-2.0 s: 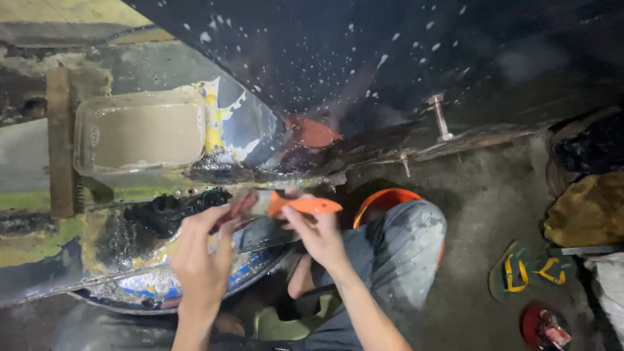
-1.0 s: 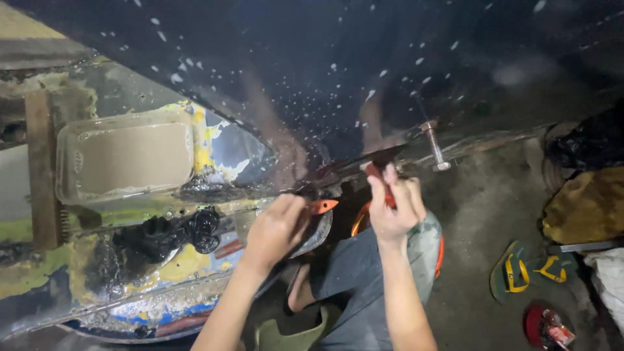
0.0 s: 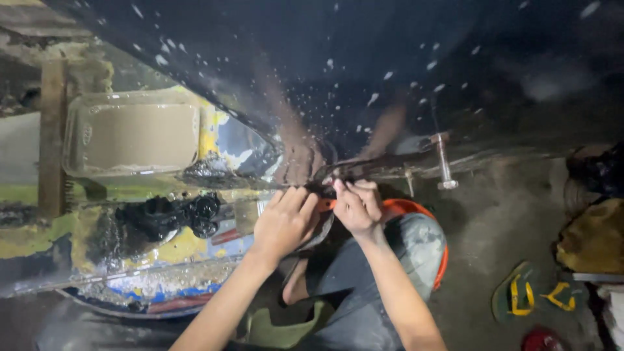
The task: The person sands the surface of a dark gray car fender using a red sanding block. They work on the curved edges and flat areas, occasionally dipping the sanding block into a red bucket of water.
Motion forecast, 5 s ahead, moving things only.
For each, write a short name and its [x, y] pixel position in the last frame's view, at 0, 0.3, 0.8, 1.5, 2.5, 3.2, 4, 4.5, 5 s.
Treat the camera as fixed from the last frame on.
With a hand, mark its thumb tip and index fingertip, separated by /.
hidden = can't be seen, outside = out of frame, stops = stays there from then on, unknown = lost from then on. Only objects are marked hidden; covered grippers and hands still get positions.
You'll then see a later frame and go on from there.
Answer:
orange-handled paintbrush: [320, 205] [322, 204] [323, 198] [282, 212] [234, 230] stops
folded red sandpaper: [337, 181] [337, 184] [348, 172] [320, 183] [402, 202] hidden hidden hidden hidden
left hand: [315, 216]/[311, 200] [314, 222]/[313, 201] [312, 212]/[310, 192] [278, 214]/[285, 201] [235, 248]/[239, 213] [233, 250]/[243, 214] [231, 247]/[240, 214] stops
right hand: [340, 179]/[340, 189] [334, 188]/[334, 191] [351, 170]/[354, 190] [325, 182]/[326, 195] [405, 200]/[413, 200] unknown

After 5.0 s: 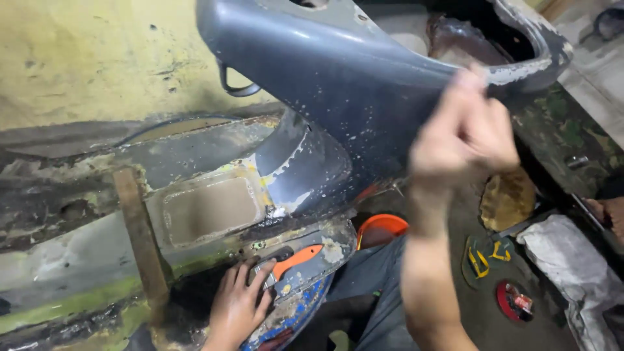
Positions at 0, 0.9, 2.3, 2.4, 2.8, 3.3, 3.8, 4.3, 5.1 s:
folded red sandpaper: hidden hidden [334, 158] [361, 144] [323, 177] [336, 188] [331, 181] [409, 89] [453, 82]
left hand: [267, 293]/[271, 261] [261, 294]/[266, 260] [262, 292]/[266, 259] [261, 293]/[265, 260] [259, 293]/[264, 261] [258, 296]/[263, 262] [255, 299]/[258, 265] [250, 298]/[254, 261] [253, 297]/[246, 262]
right hand: [473, 73]/[448, 102] [329, 44]/[333, 30] [362, 151]/[353, 148] [382, 145]/[371, 139] [326, 180]/[325, 185] [338, 180]/[337, 186] [340, 179]/[333, 178] [432, 106]/[425, 73] [443, 104]/[472, 69]

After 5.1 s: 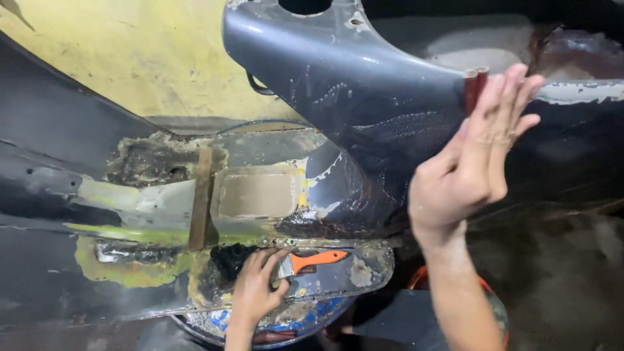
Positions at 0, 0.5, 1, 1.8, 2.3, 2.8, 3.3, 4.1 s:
folded red sandpaper: [475, 91] [427, 89] [364, 88] [346, 37] [295, 89] [381, 101] [401, 95] [277, 70]
left hand: [284, 282]/[286, 250] [283, 284]/[285, 250] [283, 285]/[286, 252] [283, 284]/[282, 252] [282, 285]/[278, 253] [282, 286]/[275, 257] [282, 271]/[277, 245] [273, 281]/[272, 249]
right hand: [467, 116]/[493, 76] [418, 128]/[422, 79] [381, 118]/[359, 87] [358, 64]/[341, 24] [329, 114]/[285, 77] [439, 98]/[381, 104] [418, 85]/[399, 91] [303, 73]/[282, 63]

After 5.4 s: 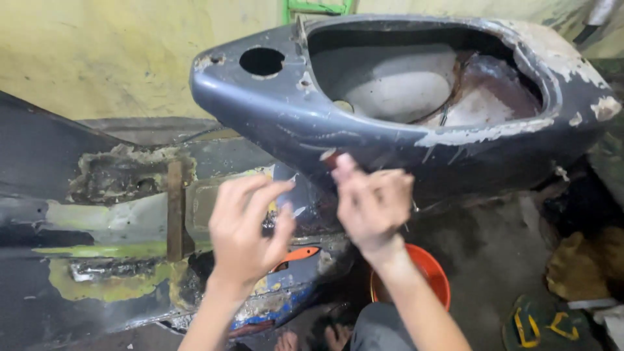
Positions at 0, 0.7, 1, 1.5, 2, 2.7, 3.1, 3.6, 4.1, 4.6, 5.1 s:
folded red sandpaper: [336, 162] [326, 172] [339, 172] [343, 158] [322, 152] [263, 129] [288, 122] [238, 92] [349, 160] [336, 159] [329, 188]
left hand: [288, 203]/[293, 183] [323, 170]/[314, 154] [340, 177]/[340, 154] [333, 169]/[344, 165] [341, 172]/[332, 153] [327, 169]/[269, 132] [342, 185]/[303, 126] [301, 151]/[244, 98] [386, 185]/[364, 148] [348, 176]/[335, 147] [355, 206]/[347, 189]
right hand: [342, 161]/[344, 182] [341, 174]/[341, 174] [357, 172]/[343, 178] [346, 168]/[339, 162] [388, 179]/[391, 193] [396, 194]/[387, 207] [396, 193]/[383, 207] [406, 192]/[389, 208] [412, 210]/[397, 216] [434, 207]/[404, 219] [443, 207]/[404, 214]

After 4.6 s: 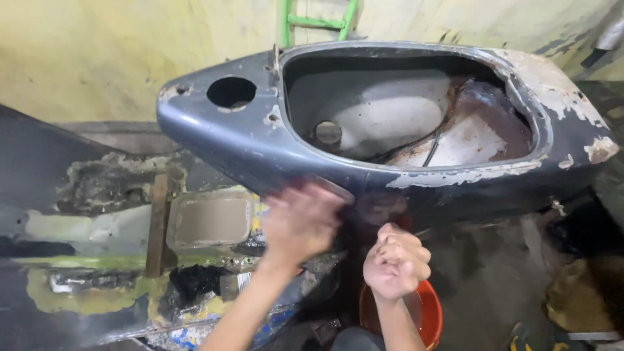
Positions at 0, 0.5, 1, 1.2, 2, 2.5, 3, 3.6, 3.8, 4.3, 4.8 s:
folded red sandpaper: [317, 193] [314, 217] [332, 224] [329, 210] [348, 199] [197, 132] [270, 149] [237, 127] [169, 104] [174, 77] [232, 102]
left hand: [330, 210]/[316, 181] [337, 239]/[332, 219] [360, 251]/[361, 228] [355, 242]/[356, 210] [384, 233]/[385, 194] [249, 174]/[201, 131] [316, 201]/[300, 147] [290, 192]/[285, 124] [233, 156]/[224, 88] [225, 98]/[213, 57] [312, 173]/[273, 86]
right hand: [406, 260]/[378, 267] [415, 263]/[379, 261] [415, 264]/[381, 267] [412, 260]/[385, 268] [397, 259]/[384, 271] [392, 262]/[381, 274] [385, 261]/[379, 273] [387, 255]/[375, 267] [385, 253]/[375, 265] stops

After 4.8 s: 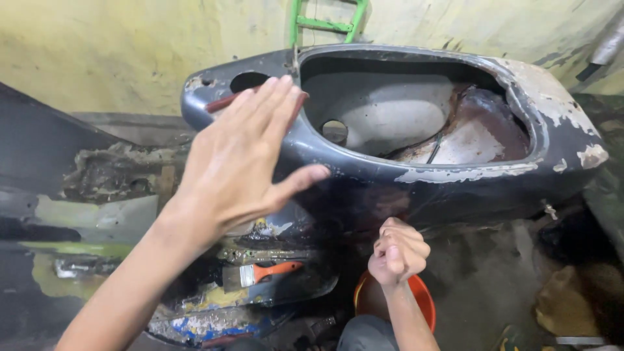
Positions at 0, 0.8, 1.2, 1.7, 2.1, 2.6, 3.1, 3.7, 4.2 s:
folded red sandpaper: [253, 99] [243, 58] [243, 62] [241, 84] [205, 72] [306, 162] [336, 158] [319, 142] [328, 206]
left hand: [327, 168]/[290, 86] [318, 84]/[273, 56] [319, 90]/[271, 59] [314, 128]/[267, 84] [273, 98]/[232, 49] [366, 241]/[337, 162] [388, 232]/[366, 156] [372, 237]/[355, 141] [356, 254]/[353, 209]
right hand: [385, 246]/[378, 259] [384, 244]/[373, 255] [384, 245]/[376, 259] [383, 244]/[376, 256] [383, 247]/[376, 259] [387, 243]/[377, 262] [398, 250]/[377, 259] [440, 256]/[393, 259] [428, 260]/[390, 265]

